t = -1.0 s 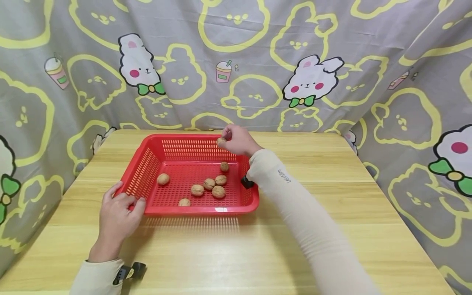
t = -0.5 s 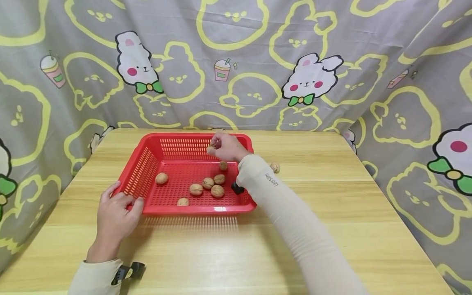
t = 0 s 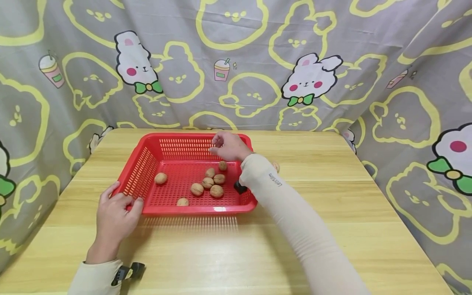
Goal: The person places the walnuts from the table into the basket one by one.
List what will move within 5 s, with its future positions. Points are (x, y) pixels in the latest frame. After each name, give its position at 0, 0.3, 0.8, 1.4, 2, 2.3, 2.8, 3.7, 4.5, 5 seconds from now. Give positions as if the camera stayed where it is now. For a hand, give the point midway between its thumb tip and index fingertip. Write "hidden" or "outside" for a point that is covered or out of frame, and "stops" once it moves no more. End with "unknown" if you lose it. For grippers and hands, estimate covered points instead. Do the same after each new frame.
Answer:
brown walnut: (277, 167) (277, 167) (277, 167) (277, 167) (275, 168) (276, 166) (278, 157) (265, 138) (246, 131) (230, 131)
right hand: (211, 148) (218, 142) (243, 139) (272, 153) (274, 166) (275, 165) (277, 157) (263, 138) (242, 131) (226, 132)

